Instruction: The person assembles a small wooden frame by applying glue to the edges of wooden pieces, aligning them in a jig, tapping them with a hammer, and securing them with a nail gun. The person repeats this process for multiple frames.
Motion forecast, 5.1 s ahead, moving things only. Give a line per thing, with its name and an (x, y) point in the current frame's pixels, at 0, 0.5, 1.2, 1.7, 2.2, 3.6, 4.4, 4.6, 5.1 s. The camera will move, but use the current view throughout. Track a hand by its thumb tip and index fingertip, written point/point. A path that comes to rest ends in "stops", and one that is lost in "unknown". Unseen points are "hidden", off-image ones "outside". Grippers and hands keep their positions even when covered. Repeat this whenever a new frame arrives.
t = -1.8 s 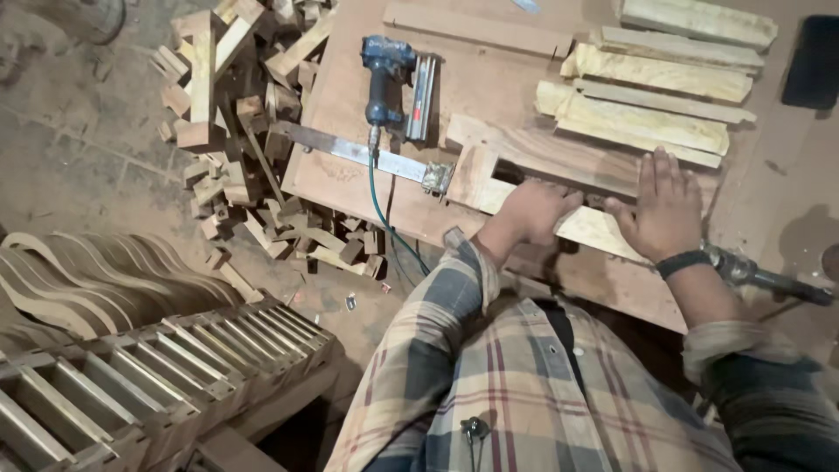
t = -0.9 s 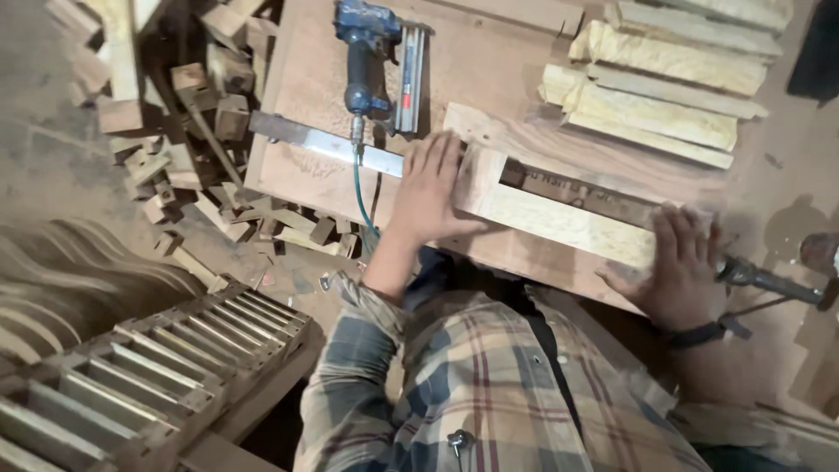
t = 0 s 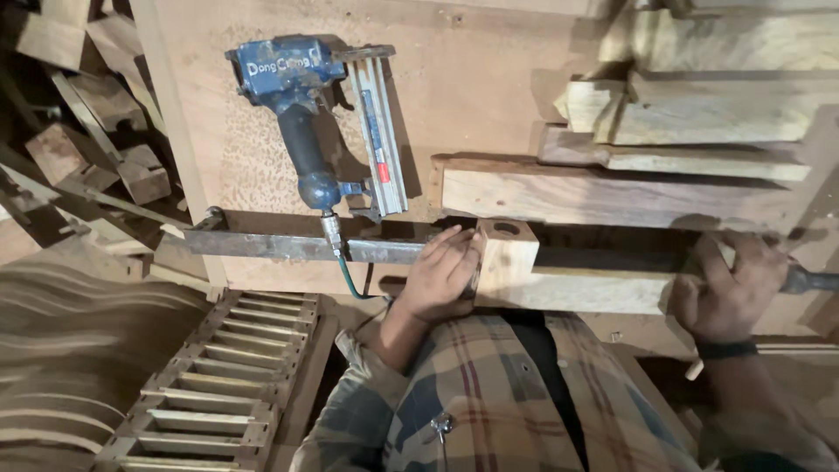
U-shaped wooden frame with end blocks: (596, 288) (611, 315) (599, 330) (638, 326) stops
thin wooden slat: (682, 157) (682, 157) (682, 157) (680, 145) (719, 198) (563, 295) (587, 293) (603, 305) (613, 315)
left hand: (471, 276)/(479, 240) (497, 320)/(482, 272) (499, 337)/(501, 306) (515, 324)/(536, 290) (564, 355)/(536, 332) (503, 298)/(506, 284) (527, 304)/(508, 285) (540, 323)/(519, 291) (550, 320)/(539, 297)
right hand: (682, 271)/(696, 248) (588, 322)/(639, 288) (732, 332)/(838, 325) (735, 231)/(784, 190) outside (660, 334)/(679, 315) (666, 301)/(665, 287) (664, 326)/(723, 301) (675, 324)/(725, 302)

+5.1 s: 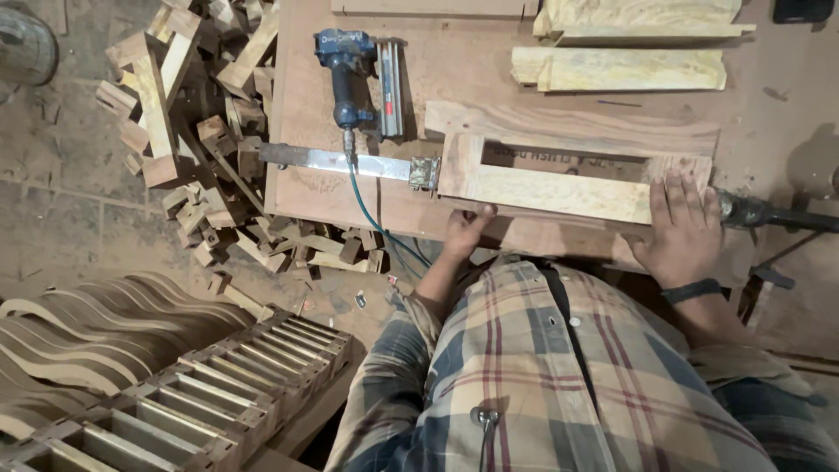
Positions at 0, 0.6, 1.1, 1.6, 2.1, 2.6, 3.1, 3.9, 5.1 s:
U-shaped wooden frame with end blocks: (564, 193) (569, 193) (565, 194) (558, 195) (580, 198) (585, 182) (590, 185) (596, 197) (550, 194)
wooden-handled hammer: (758, 308) (758, 308) (758, 308) (758, 308) (758, 308) (758, 308) (758, 308) (758, 308) (678, 288)
long metal bar clamp with screw handle: (423, 173) (423, 173) (423, 173) (423, 173) (415, 176) (445, 156) (414, 172) (401, 170) (401, 170)
left hand: (495, 202)/(495, 200) (532, 192)/(542, 158) (528, 195)/(540, 159) (580, 223)/(583, 177) (568, 214)/(586, 173) (579, 203)/(598, 168) (582, 212)/(602, 168) (573, 222)/(594, 147) (522, 218)/(536, 148)
right hand: (630, 234)/(655, 182) (631, 233)/(657, 184) (616, 226)/(654, 186) (749, 247)/(820, 238) (753, 286)/(765, 271) outside (835, 82)/(828, 97) outside (669, 315)/(682, 309)

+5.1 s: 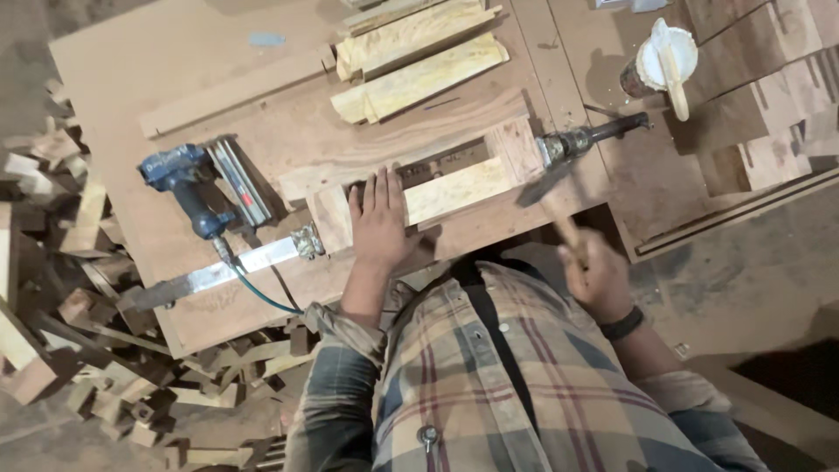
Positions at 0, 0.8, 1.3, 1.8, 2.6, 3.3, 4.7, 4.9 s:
wooden-handled hammer: (564, 223) (432, 222) (444, 259) (501, 283) (440, 240) (443, 249) (459, 280) (448, 285)
left hand: (416, 233)/(391, 170) (351, 252)/(310, 197) (362, 254)/(316, 202) (432, 201)/(398, 133) (426, 200)/(393, 133) stops
right hand: (570, 249)/(578, 238) (433, 269)/(441, 246) (462, 285)/(472, 269) (480, 286)/(465, 278) (430, 250)/(419, 248) (424, 248)/(413, 245) (437, 273)/(429, 272) (421, 285)/(414, 286)

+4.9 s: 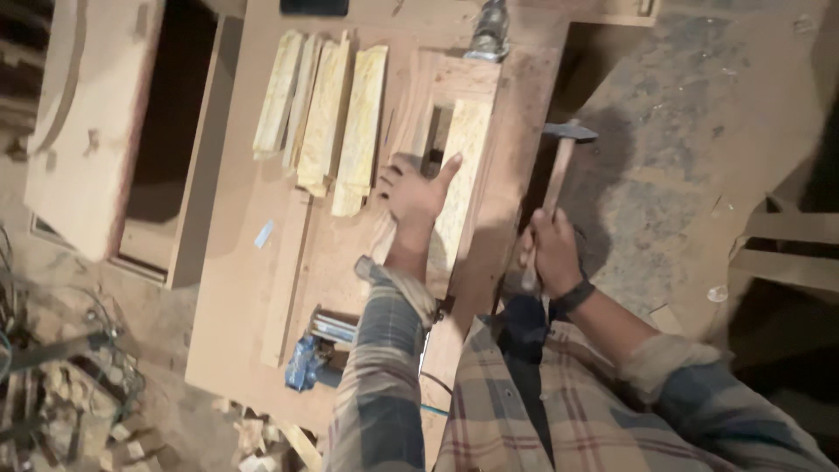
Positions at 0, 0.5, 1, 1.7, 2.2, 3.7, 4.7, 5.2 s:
wooden-handled hammer: (554, 187) (591, 279) (558, 254) (513, 167) (578, 199) (556, 178) (542, 38) (460, 94)
left hand: (460, 162)/(391, 155) (458, 269)/(413, 232) (432, 250)/(391, 232) (391, 236)/(394, 234) (388, 235)/(392, 233) (391, 230)/(389, 228) (471, 250)/(395, 255) (475, 229)/(408, 244)
right hand: (537, 212)/(534, 220) (589, 294)/(600, 283) (589, 253)/(588, 241) (530, 131)/(550, 113) (561, 165)/(547, 142) (578, 157)/(587, 148) (579, 38)/(590, 30) (504, 68)/(479, 70)

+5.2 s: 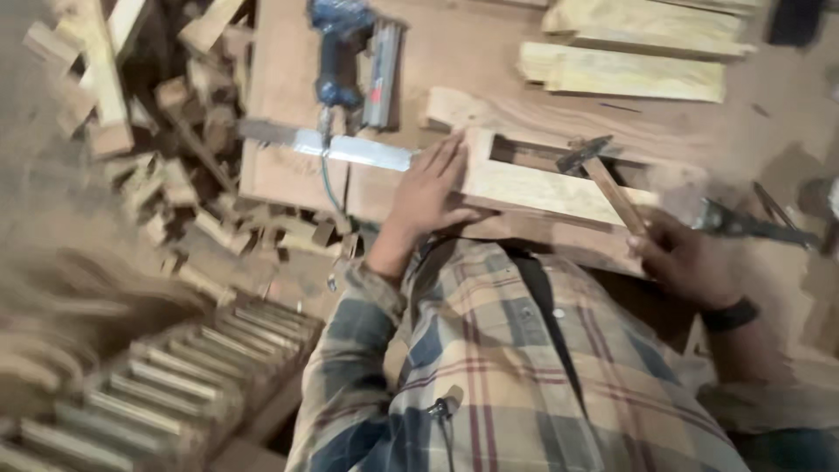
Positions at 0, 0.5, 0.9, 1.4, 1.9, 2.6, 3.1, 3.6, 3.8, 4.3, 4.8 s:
wooden-handled hammer: (613, 197) (566, 130) (600, 72) (574, 154) (650, 240) (717, 234) (707, 270) (669, 256) (625, 186) (497, 61) (497, 61)
blue pneumatic nail gun: (347, 55) (347, 55) (347, 55) (347, 55) (347, 55) (347, 55) (347, 55) (347, 55) (347, 55) (347, 53) (348, 2)
left hand: (474, 216)/(458, 147) (486, 188)/(468, 134) (485, 189)/(468, 133) (466, 214)/(468, 141) (464, 205)/(481, 170) (467, 206)/(484, 178) (470, 202)/(487, 171) (469, 198)/(487, 177) (466, 201)/(487, 178) (358, 65)/(318, 42) (361, 39)/(360, 18)
right hand: (636, 242)/(636, 216) (616, 145)/(584, 129) (624, 108)/(598, 82) (606, 194)/(593, 163) (660, 296)/(664, 267) (698, 274)/(735, 250) (684, 316)/(688, 331) (642, 294)/(652, 304) (612, 232)/(626, 232) (550, 144)/(554, 132) (495, 191)/(512, 136)

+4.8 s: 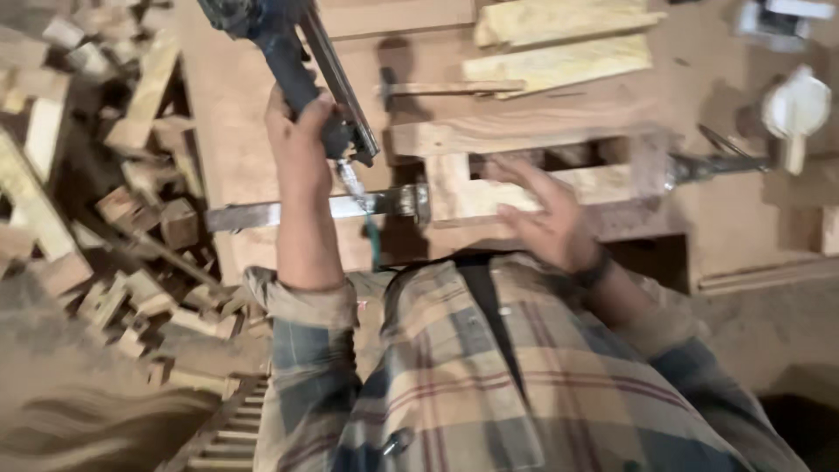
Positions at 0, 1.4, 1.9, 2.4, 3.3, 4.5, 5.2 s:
blue pneumatic nail gun: (299, 72) (542, 201) (541, 194) (541, 184) (715, 219) (718, 218) (721, 214)
left hand: (325, 104)/(317, 85) (529, 254)/(535, 243) (527, 250)/(536, 235) (524, 241)/(535, 222) (465, 231)/(466, 188) (479, 247)/(470, 204) (479, 248)/(471, 205)
right hand: (498, 209)/(500, 155) (566, 209)/(558, 231) (567, 202)/(556, 223) (557, 191)/(537, 204) (743, 230)/(706, 249) (744, 221)/(701, 242) (751, 221)/(700, 234)

